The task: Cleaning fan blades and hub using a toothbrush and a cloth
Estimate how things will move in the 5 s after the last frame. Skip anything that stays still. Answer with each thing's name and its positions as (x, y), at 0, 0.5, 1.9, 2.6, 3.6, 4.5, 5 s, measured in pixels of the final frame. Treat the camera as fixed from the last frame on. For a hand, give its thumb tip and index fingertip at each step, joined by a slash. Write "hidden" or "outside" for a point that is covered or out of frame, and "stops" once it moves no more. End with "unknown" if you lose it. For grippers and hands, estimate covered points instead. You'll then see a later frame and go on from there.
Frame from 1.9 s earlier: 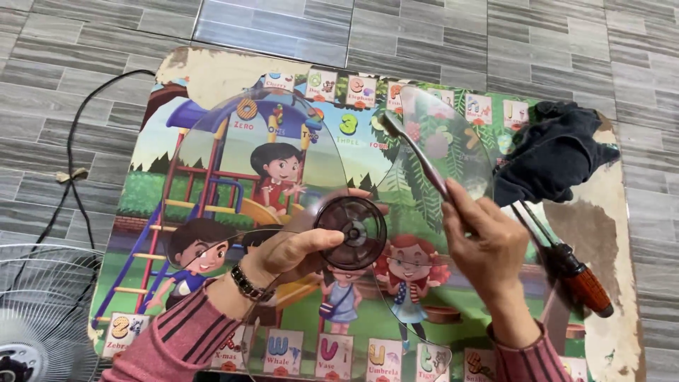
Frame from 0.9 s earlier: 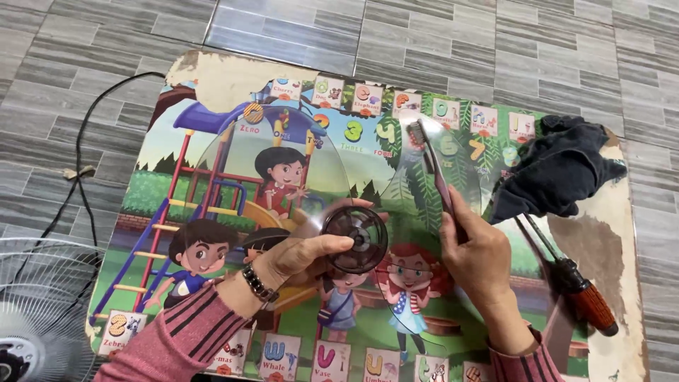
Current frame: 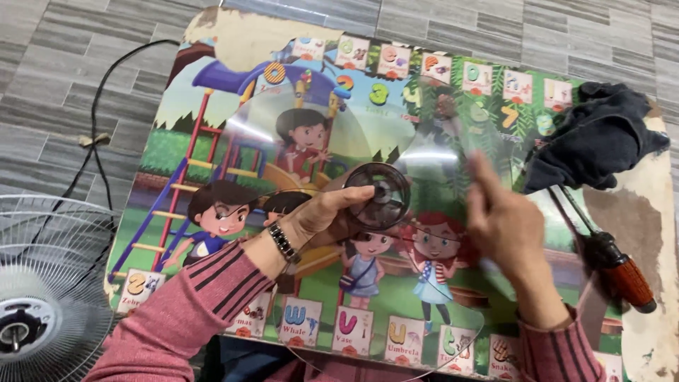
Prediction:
pink and gray toothbrush: (460, 146) (531, 153) (515, 167) (516, 167) (520, 165) (523, 184) (523, 184)
left hand: (370, 182)/(397, 175) (375, 188)/(398, 168) (364, 173)/(380, 171) (358, 201)/(364, 219) (362, 246)/(363, 229) (521, 376)/outside outside
right hand: (469, 191)/(467, 153) (514, 185)/(528, 152) (501, 188)/(512, 166) (502, 183)/(512, 167) (503, 185)/(515, 170) (612, 98)/(607, 86) (246, 306)/(253, 251)

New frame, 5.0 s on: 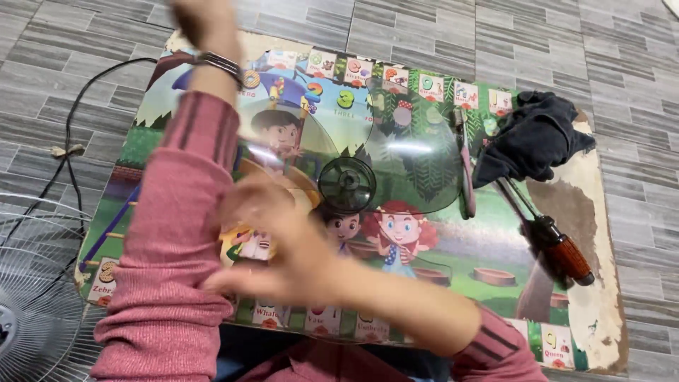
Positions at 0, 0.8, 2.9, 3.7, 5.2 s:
transparent three-blade fan propeller: (347, 185) (347, 185) (359, 187) (371, 173) (371, 173)
dark cloth: (533, 138) (533, 138) (532, 116) (279, 137) (302, 137)
left hand: outside/(207, 1) (219, 93)/(219, 87) (227, 141)/(252, 92) (223, 126)/(264, 115) (210, 118)/(246, 95)
right hand: (217, 264)/(224, 212) (530, 140)/(536, 136) (571, 132)/(558, 123) (286, 157)/(253, 115) (304, 135)/(298, 93)

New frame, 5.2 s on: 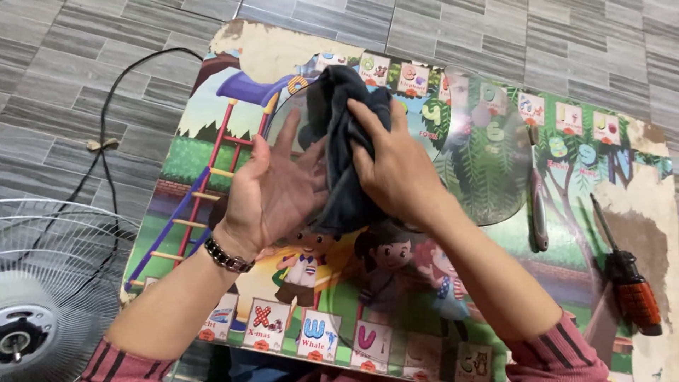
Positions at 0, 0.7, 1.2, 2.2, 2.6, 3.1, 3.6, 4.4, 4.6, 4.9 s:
transparent three-blade fan propeller: (422, 193) (429, 202) (426, 194) (421, 187) (419, 186) (420, 189) (429, 185) (370, 207) (369, 214) (369, 214)
dark cloth: (345, 146) (360, 153) (369, 154) (342, 130) (309, 140) (352, 129) (368, 111) (492, 173) (482, 171) (417, 182)
left hand: (258, 130)/(297, 106) (270, 133)/(313, 112) (262, 132)/(300, 112) (245, 125)/(296, 100) (243, 125)/(302, 122) (263, 131)/(292, 99) (272, 152)/(294, 113) (223, 105)/(247, 112) (292, 134)/(279, 103) (442, 178)/(428, 109)
right hand: (354, 150)/(351, 104) (343, 186)/(346, 129) (370, 143)/(387, 129) (346, 179)/(329, 128) (292, 183)/(265, 133) (364, 101)/(362, 65) (383, 72)/(391, 54) (528, 185)/(537, 140) (514, 182)/(531, 129) (513, 175)/(481, 118)

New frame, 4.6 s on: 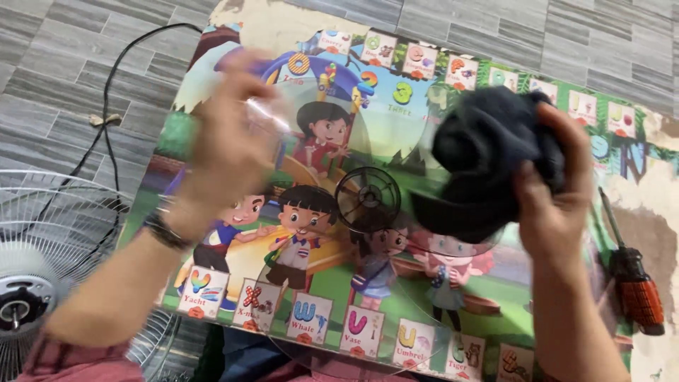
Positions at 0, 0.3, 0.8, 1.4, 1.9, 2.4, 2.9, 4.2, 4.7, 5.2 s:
transparent three-blade fan propeller: (368, 198) (368, 198) (355, 196) (326, 179) (331, 166) (353, 150) (355, 147) (365, 163) (366, 144) (365, 156)
dark cloth: (488, 159) (419, 168) (431, 146) (428, 152) (443, 140) (461, 147) (431, 167) (472, 135) (447, 90) (469, 174)
left hand: (292, 116)/(279, 83) (446, 164)/(433, 92) (436, 189)/(470, 132) (449, 191)/(470, 148) (458, 195)/(488, 151) (479, 185)/(504, 142) (448, 239)/(472, 188) (487, 151)/(495, 121) (455, 92)/(472, 53) (499, 235)/(515, 209)
right hand: (521, 171)/(542, 115) (520, 163)/(489, 102) (472, 165)/(463, 162) (489, 163)/(464, 154) (522, 156)/(482, 149) (553, 150)/(500, 136) (532, 148)/(492, 134) (571, 172)/(511, 147) (551, 165)/(511, 144) (555, 172)/(502, 167)

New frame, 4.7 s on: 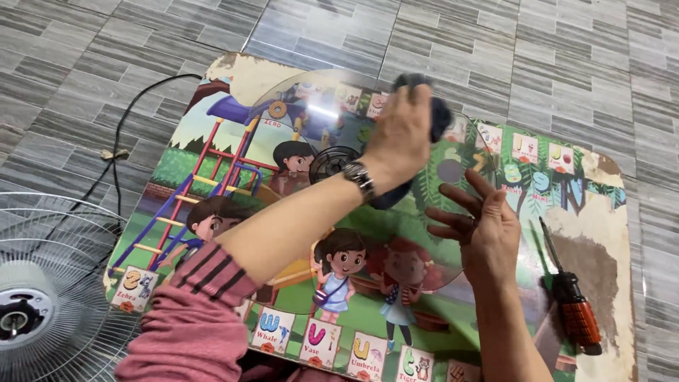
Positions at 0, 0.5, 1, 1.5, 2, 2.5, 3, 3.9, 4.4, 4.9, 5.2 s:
transparent three-blade fan propeller: (337, 173) (343, 186) (343, 179) (345, 175) (355, 160) (344, 160) (344, 164) (354, 153) (355, 162) (354, 163) (350, 169)
dark cloth: (414, 127) (434, 202) (434, 169) (414, 113) (274, 229) (299, 233) (302, 230) (312, 213) (320, 235) (290, 212) (307, 246)
left hand: (422, 129)/(432, 96) (465, 260)/(476, 234) (455, 134)/(463, 124) (411, 126)/(423, 62) (276, 244)/(266, 180) (323, 254)/(326, 205) (320, 246)/(315, 199) (322, 204)/(324, 178) (331, 224)/(339, 195) (299, 193)/(303, 170) (309, 261)/(322, 231)
right hand: (505, 193)/(472, 174) (519, 201)/(472, 198) (517, 197)/(474, 177) (497, 183)/(473, 172) (482, 163)/(481, 153) (382, 259)/(374, 239) (349, 265)/(331, 263) (386, 233)/(362, 211) (385, 238)/(359, 218) (382, 241)/(362, 221) (374, 247)/(350, 230)

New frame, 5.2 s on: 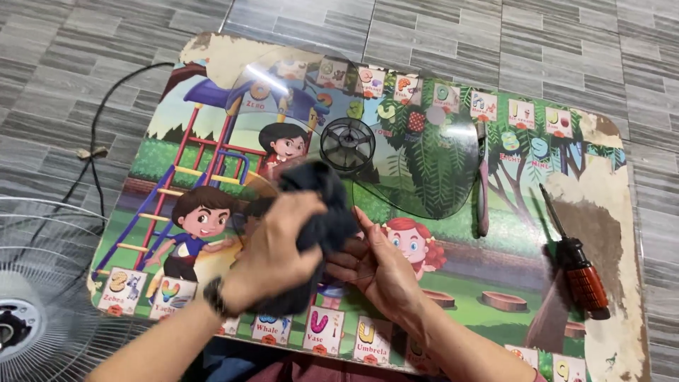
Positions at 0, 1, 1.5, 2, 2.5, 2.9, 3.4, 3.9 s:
dark cloth: (308, 228) (279, 251) (294, 262) (315, 250) (290, 212) stops
left hand: (311, 244)/(322, 212) (280, 266)/(283, 229) (298, 278)/(298, 243) (316, 275)/(324, 239) (296, 202)/(302, 174) stops

